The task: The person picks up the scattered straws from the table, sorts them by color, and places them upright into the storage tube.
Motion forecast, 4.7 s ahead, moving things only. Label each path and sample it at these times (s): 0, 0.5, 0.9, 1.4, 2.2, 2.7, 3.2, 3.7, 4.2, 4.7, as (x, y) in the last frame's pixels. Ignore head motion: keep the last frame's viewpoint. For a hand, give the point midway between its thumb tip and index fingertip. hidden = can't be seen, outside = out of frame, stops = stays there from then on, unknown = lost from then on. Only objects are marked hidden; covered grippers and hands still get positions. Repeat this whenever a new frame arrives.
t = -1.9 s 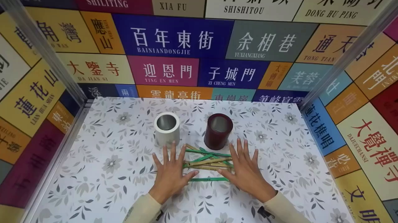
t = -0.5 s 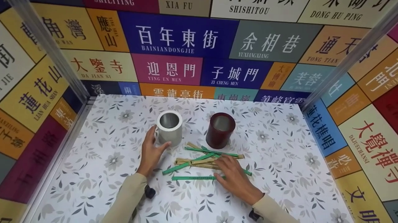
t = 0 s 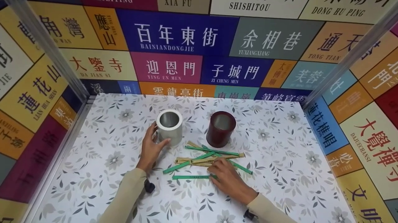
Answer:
green wrapped straw: (197, 177) (196, 176) (197, 179) (198, 168) (193, 127) (191, 102) (177, 122) stops
right hand: (212, 171) (210, 174) (211, 174) (215, 164) (199, 130) (191, 107) (185, 117) (194, 138) (209, 149) (218, 149)

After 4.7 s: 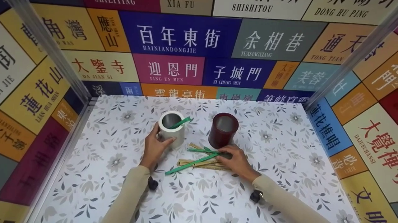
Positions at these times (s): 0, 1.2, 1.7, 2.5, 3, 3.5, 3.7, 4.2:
green wrapped straw: (213, 152) (208, 149) (204, 133) (196, 110) (189, 96) (182, 104) (182, 112) (184, 113)
right hand: (221, 151) (217, 149) (212, 140) (200, 114) (191, 100) (184, 109) (186, 112) (199, 124)

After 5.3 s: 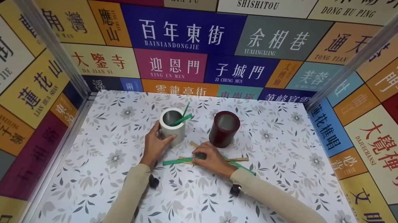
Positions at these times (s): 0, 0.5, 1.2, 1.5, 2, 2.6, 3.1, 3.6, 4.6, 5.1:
green wrapped straw: (188, 160) (189, 159) (189, 152) (197, 143) (200, 126) (199, 106) (189, 114) (183, 118) stops
right hand: (196, 154) (195, 156) (200, 149) (204, 142) (206, 127) (199, 109) (192, 113) (202, 129) (221, 151) (227, 153)

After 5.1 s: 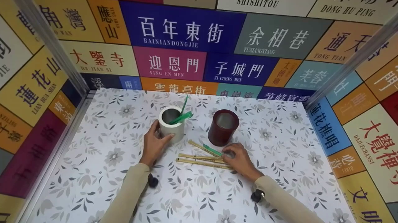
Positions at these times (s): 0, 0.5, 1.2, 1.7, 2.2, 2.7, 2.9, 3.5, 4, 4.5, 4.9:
green wrapped straw: (220, 154) (221, 154) (222, 150) (217, 147) (207, 140) (203, 123) (200, 117) (193, 109) (193, 101) (184, 112) (179, 112)
right hand: (226, 151) (225, 153) (223, 149) (218, 145) (207, 138) (205, 119) (204, 113) (199, 105) (198, 99) (192, 107) (200, 114)

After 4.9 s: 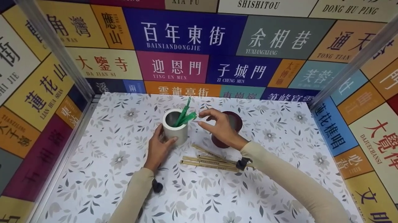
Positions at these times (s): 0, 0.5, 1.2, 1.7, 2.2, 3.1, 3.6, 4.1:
tan paper-wrapped straw: (210, 165) (210, 165) (210, 165) (210, 165) (210, 165) (212, 166) (214, 169) (224, 166)
left hand: (173, 127) (173, 140) (206, 150) (215, 138) (220, 127) (225, 124) stops
right hand: (203, 116) (224, 137) (230, 161) (229, 167) (228, 167) (218, 165) (220, 166) (235, 163)

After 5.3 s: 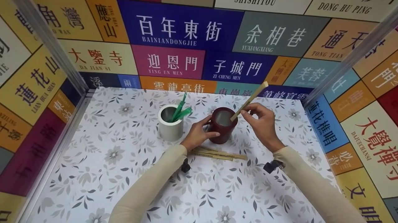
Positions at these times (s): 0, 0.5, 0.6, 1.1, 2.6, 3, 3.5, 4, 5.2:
tan paper-wrapped straw: (249, 102) (237, 107) (233, 111) (219, 117) stops
tan paper-wrapped straw: (221, 154) (221, 154) (221, 154) (221, 154) (219, 155) (221, 155) (234, 151) (248, 125) (246, 110)
right hand: (246, 108) (234, 115) (233, 116) (237, 125) (223, 153) (226, 154) (238, 151) (251, 128) (242, 113)

